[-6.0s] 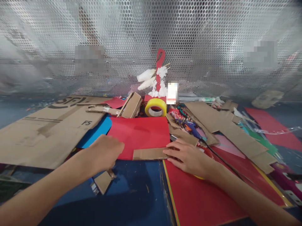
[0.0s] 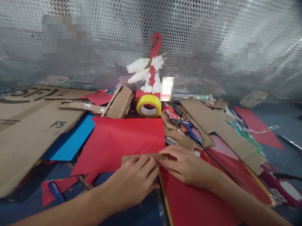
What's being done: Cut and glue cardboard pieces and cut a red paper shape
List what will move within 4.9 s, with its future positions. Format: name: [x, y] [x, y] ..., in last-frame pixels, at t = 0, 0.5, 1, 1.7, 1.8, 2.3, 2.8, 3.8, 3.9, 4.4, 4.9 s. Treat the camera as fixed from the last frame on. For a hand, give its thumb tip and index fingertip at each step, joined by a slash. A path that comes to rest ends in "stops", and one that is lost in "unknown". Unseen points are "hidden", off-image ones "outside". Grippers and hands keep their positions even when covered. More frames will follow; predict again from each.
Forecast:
pale pink marking pencil: hidden hidden hidden [184, 131] [183, 132] [180, 137] [169, 138] [165, 140] [165, 140] [168, 138] [162, 142]
left hand: [157, 185]/[156, 168] [156, 181]/[157, 169] [157, 181]/[157, 166] [157, 180]/[158, 166] [157, 182]/[158, 166] [160, 188]/[162, 164] [160, 186]/[162, 164] [160, 186]/[163, 165] stops
right hand: [165, 167]/[159, 164] [174, 143]/[172, 137] [173, 112]/[170, 111] [184, 136]/[185, 136] [184, 135]/[187, 137] [178, 141]/[174, 143] [163, 140]/[169, 148] [160, 141]/[165, 148] [160, 141]/[165, 148] [163, 140]/[169, 147] [157, 144]/[159, 150]

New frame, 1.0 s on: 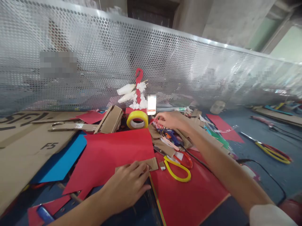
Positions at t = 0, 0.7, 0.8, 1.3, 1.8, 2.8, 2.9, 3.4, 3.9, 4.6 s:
pale pink marking pencil: hidden [169, 138] [168, 138] [162, 140] [155, 143] [152, 145] [152, 146] [154, 144] [150, 147] [142, 152]
left hand: [149, 185]/[149, 172] [149, 185]/[149, 172] [149, 186]/[149, 172] [152, 190]/[153, 169] [152, 189]/[152, 169] [151, 189]/[154, 170] [151, 189]/[154, 170] [151, 191]/[153, 171] [151, 195]/[155, 172] [158, 202]/[153, 171]
right hand: [157, 123]/[155, 122] [169, 142]/[171, 142] [169, 141]/[172, 142] [161, 143]/[158, 146] [150, 145]/[156, 152] [148, 147]/[153, 153] [148, 147]/[153, 153] [150, 145]/[156, 151] [146, 149]/[148, 155] [138, 156]/[137, 160]

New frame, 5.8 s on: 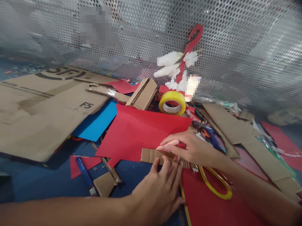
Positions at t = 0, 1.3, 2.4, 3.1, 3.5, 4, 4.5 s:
pale pink marking pencil: [169, 144] [153, 140] [149, 141] [140, 142] [139, 154] [142, 152] [139, 157]
left hand: [187, 199]/[182, 165] [185, 197]/[182, 167] [184, 193]/[182, 168] stops
right hand: [164, 148]/[159, 150] [148, 144]/[143, 148] [144, 144]/[143, 149] [134, 146]/[145, 151] [135, 157]/[144, 164] [137, 155]/[145, 162] [134, 164]/[144, 169]

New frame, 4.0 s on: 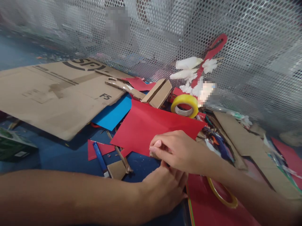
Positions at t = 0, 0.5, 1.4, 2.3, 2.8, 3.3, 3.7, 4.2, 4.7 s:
short brown cardboard strip: hidden hidden [172, 157] [171, 155] [170, 147] [169, 138] [191, 140] [187, 124] [185, 124]
pale pink marking pencil: [157, 145] [154, 149] [166, 133] [243, 138] [218, 138] hidden hidden hidden hidden
scissors with yellow and red handles: [215, 179] [215, 179] [215, 179] [215, 179] [215, 179] [215, 179] [215, 179] [215, 179] [209, 167]
left hand: [189, 194]/[185, 171] [189, 192]/[186, 169] [189, 193]/[189, 167] [173, 171]/[187, 163] unknown
right hand: [152, 147]/[158, 155] [148, 155]/[157, 161] [162, 133]/[162, 142] [236, 141]/[220, 133] [216, 142]/[209, 140] [218, 152]/[212, 152] [202, 150]/[198, 147] [198, 153]/[197, 152] [216, 176]/[209, 149]

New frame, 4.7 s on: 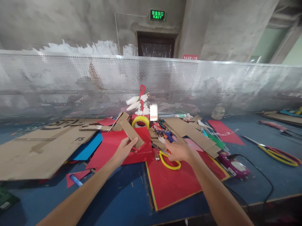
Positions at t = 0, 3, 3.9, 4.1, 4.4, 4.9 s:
short brown cardboard strip: [131, 132] [120, 125] [119, 125] [121, 127] [127, 129] [148, 137]
scissors with yellow and red handles: [166, 155] [154, 146] [154, 147] [162, 145] [174, 155] [175, 159]
left hand: [139, 138]/[139, 141] [132, 131]/[131, 129] [131, 132]/[130, 130] [130, 132]/[131, 131] [131, 133]/[134, 134] [149, 147]/[147, 145]
right hand: [171, 158]/[163, 143] [146, 150]/[151, 153] [148, 145]/[153, 151] [159, 147]/[162, 144] [174, 155]/[173, 151] [150, 144]/[152, 141]

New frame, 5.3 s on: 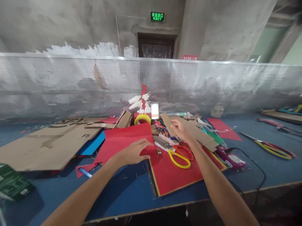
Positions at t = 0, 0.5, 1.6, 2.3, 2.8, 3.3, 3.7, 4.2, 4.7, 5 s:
short brown cardboard strip: [169, 125] hidden [179, 132] stops
red paper sheet with notched edge: [126, 143] [126, 143] [136, 146] [139, 119] [131, 116] [124, 116] stops
left hand: [150, 155]/[152, 146] [143, 156]/[155, 150] [154, 161]/[155, 155] [139, 138]/[141, 149] [138, 136]/[136, 140] unknown

